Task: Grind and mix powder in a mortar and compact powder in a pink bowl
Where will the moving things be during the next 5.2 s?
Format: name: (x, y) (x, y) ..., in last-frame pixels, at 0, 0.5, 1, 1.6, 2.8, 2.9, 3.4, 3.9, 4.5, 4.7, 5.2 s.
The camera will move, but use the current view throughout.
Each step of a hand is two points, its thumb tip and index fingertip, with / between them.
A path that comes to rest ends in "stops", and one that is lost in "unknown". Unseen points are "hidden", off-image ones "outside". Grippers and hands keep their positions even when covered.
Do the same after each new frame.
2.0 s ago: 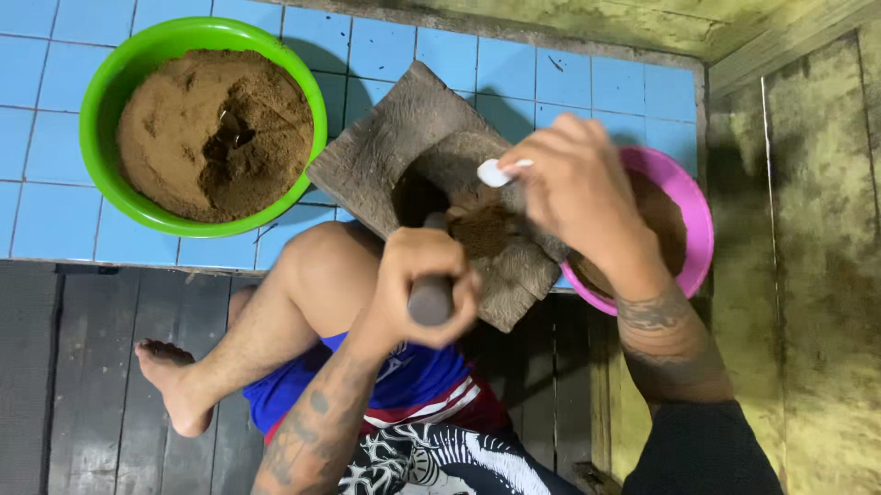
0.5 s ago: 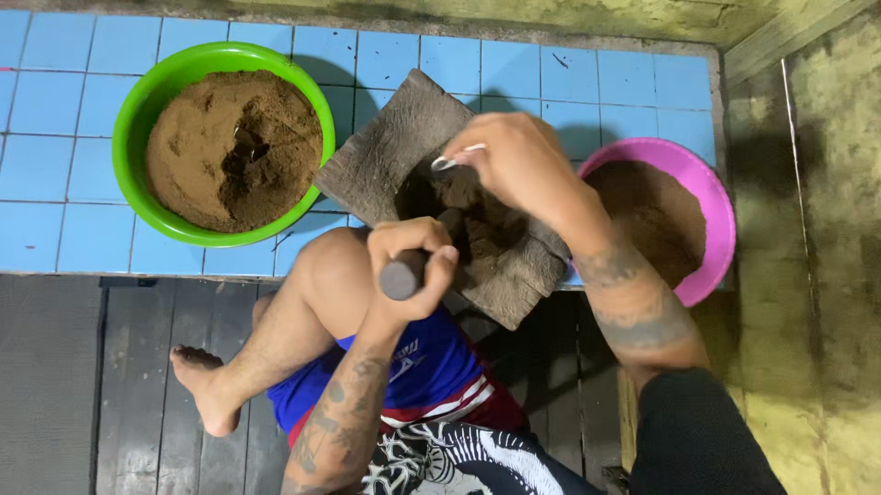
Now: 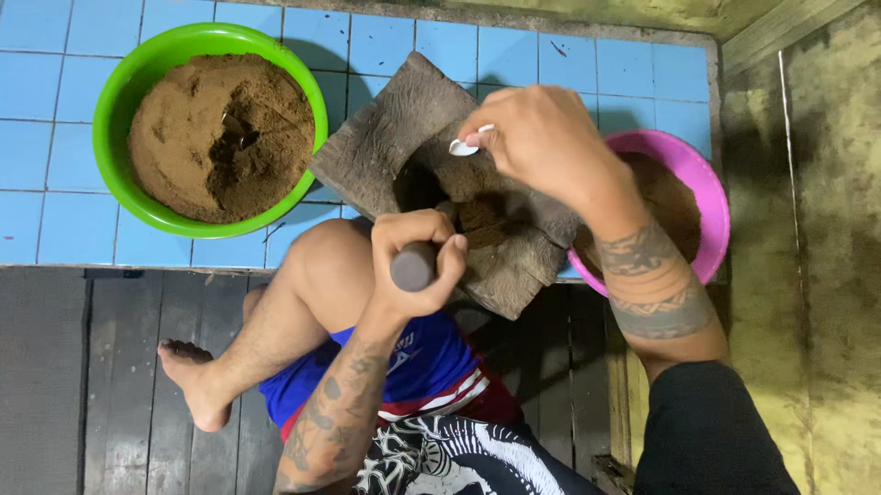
left hand: (459, 232)/(436, 268) (454, 236)/(427, 269) (449, 231)/(431, 267) (456, 257)/(433, 286) (457, 256)/(432, 286) (455, 256)/(430, 286) (457, 252)/(432, 284) (458, 254)/(433, 285) (465, 250)/(445, 278) (489, 265)/(459, 290) (500, 283)/(468, 310)
right hand: (482, 123)/(466, 134) (465, 135)/(445, 147) (514, 148)/(481, 161) (459, 193)/(433, 202) (544, 205)/(509, 214) (546, 229)/(506, 243) (542, 217)/(512, 236) (513, 206)/(495, 206) (514, 192)/(492, 194) (499, 158)/(497, 164) (477, 179)/(467, 190)

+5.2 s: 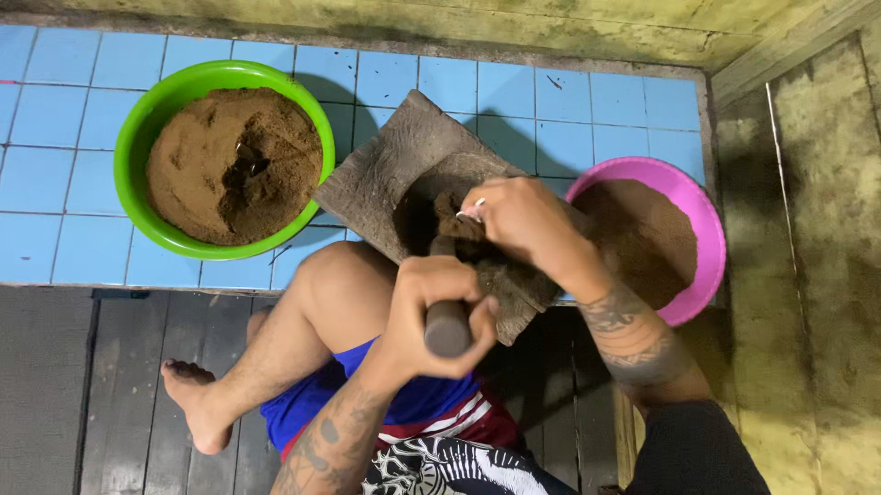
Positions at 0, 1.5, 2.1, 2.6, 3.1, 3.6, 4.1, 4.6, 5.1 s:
left hand: (494, 301)/(464, 327) (472, 285)/(450, 310) (459, 257)/(437, 291) (433, 239)/(426, 270) (457, 264)/(441, 299) (456, 258)/(442, 290) (460, 265)/(445, 298) (453, 256)/(435, 294) (448, 254)/(436, 290)
right hand: (476, 203)/(466, 213) (502, 204)/(483, 213) (483, 171)/(462, 177) (499, 161)/(491, 172) (461, 165)/(446, 178) (484, 170)/(484, 192) (490, 175)/(460, 173) (475, 174)/(463, 182) (452, 170)/(444, 181)

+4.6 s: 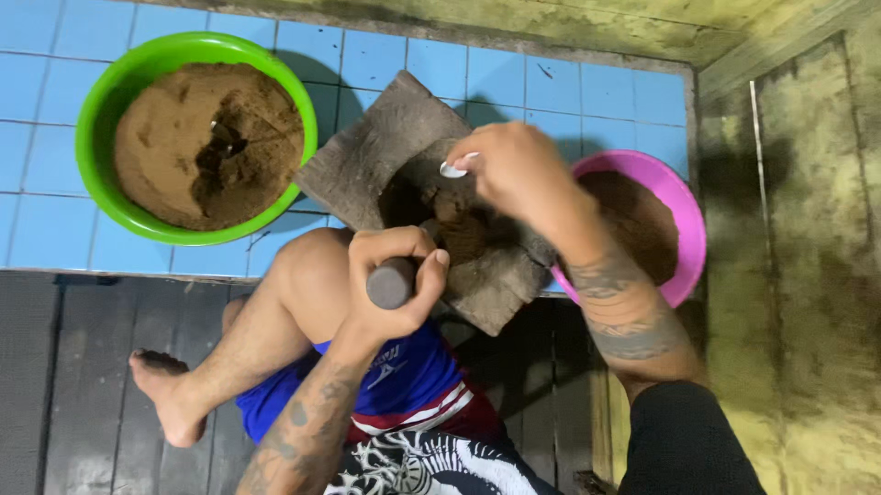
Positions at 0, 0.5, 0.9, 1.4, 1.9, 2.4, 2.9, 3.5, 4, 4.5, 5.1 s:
left hand: (440, 248)/(421, 286) (435, 246)/(422, 283) (437, 246)/(421, 281) (450, 252)/(428, 288) (449, 264)/(427, 292) (454, 248)/(434, 281) (450, 251)/(428, 282) (446, 256)/(421, 294) (442, 241)/(426, 276) (437, 252)/(419, 287) (439, 236)/(423, 269)
right hand: (463, 163)/(451, 171) (440, 158)/(431, 170) (476, 167)/(463, 177) (471, 152)/(458, 167) (471, 183)/(448, 192) (461, 183)/(461, 197) (494, 212)/(468, 216) (462, 160)/(456, 167) (483, 173)/(470, 184) (462, 166)/(450, 172) (485, 166)/(472, 175)

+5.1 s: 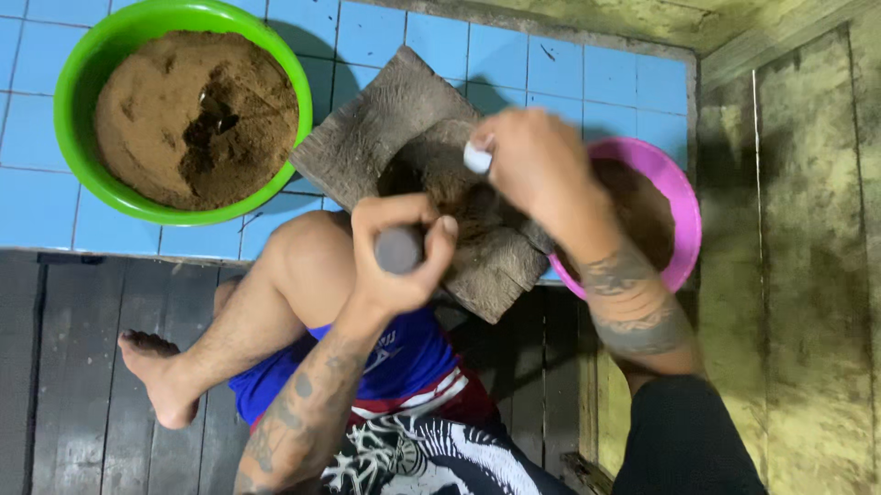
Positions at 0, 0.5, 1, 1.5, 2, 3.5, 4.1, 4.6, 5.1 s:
left hand: (445, 221)/(428, 256) (445, 239)/(422, 274) (444, 213)/(423, 252) (463, 240)/(427, 270) (467, 217)/(434, 249) (469, 256)/(445, 285) (429, 230)/(407, 266) (418, 228)/(400, 265) (420, 231)/(403, 265)
right hand: (490, 149)/(476, 157) (442, 140)/(429, 146) (478, 153)/(473, 161) (441, 140)/(422, 151) (499, 133)/(476, 141) (450, 140)/(439, 143) (468, 158)/(467, 155) (480, 144)/(476, 149) (472, 177)/(478, 176)

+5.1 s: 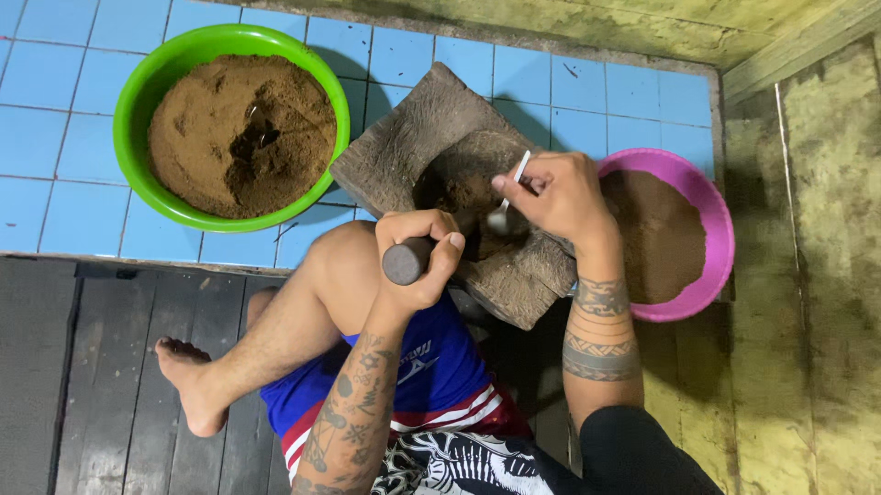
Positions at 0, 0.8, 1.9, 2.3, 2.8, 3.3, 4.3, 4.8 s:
left hand: (460, 228)/(442, 263) (463, 228)/(442, 261) (463, 227)/(442, 262) (461, 231)/(440, 264) (460, 237)/(439, 268) (456, 236)/(436, 268) (546, 240)/(533, 256) (502, 212)/(483, 248)
right hand: (504, 181)/(510, 180) (499, 171)/(500, 172) (534, 209)/(535, 216) (525, 212)/(528, 220) (528, 203)/(530, 214) (520, 177)/(522, 180) (507, 157)/(509, 157) (499, 161)/(500, 166)

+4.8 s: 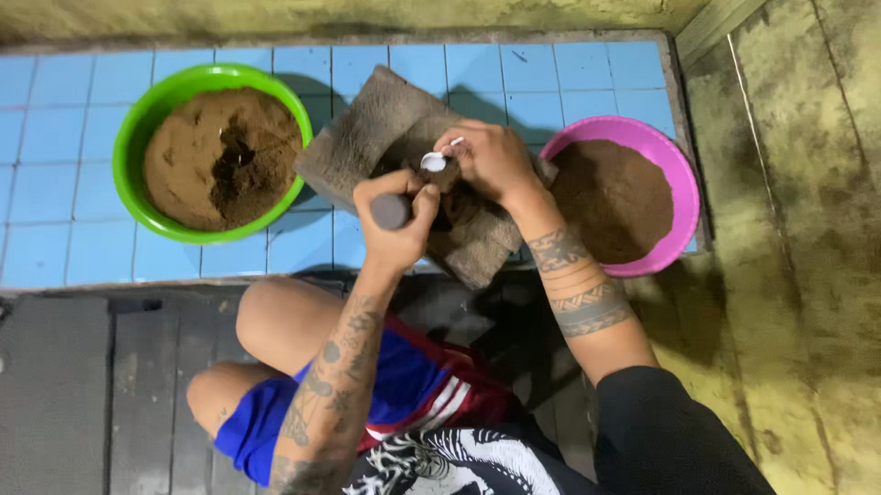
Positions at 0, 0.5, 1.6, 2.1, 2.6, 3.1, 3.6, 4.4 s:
left hand: (427, 183)/(416, 217) (421, 159)/(398, 182) (434, 168)/(418, 200) (502, 201)/(476, 222) (435, 183)/(421, 203) (419, 200)/(408, 229) (418, 185)/(409, 213) (433, 196)/(412, 220)
right hand: (436, 144)/(441, 150) (447, 123)/(449, 130) (457, 113)/(455, 115) (449, 112)/(446, 115) (463, 135)/(456, 137) (475, 159)/(459, 157) (458, 143)/(439, 146) (462, 152)/(449, 157)

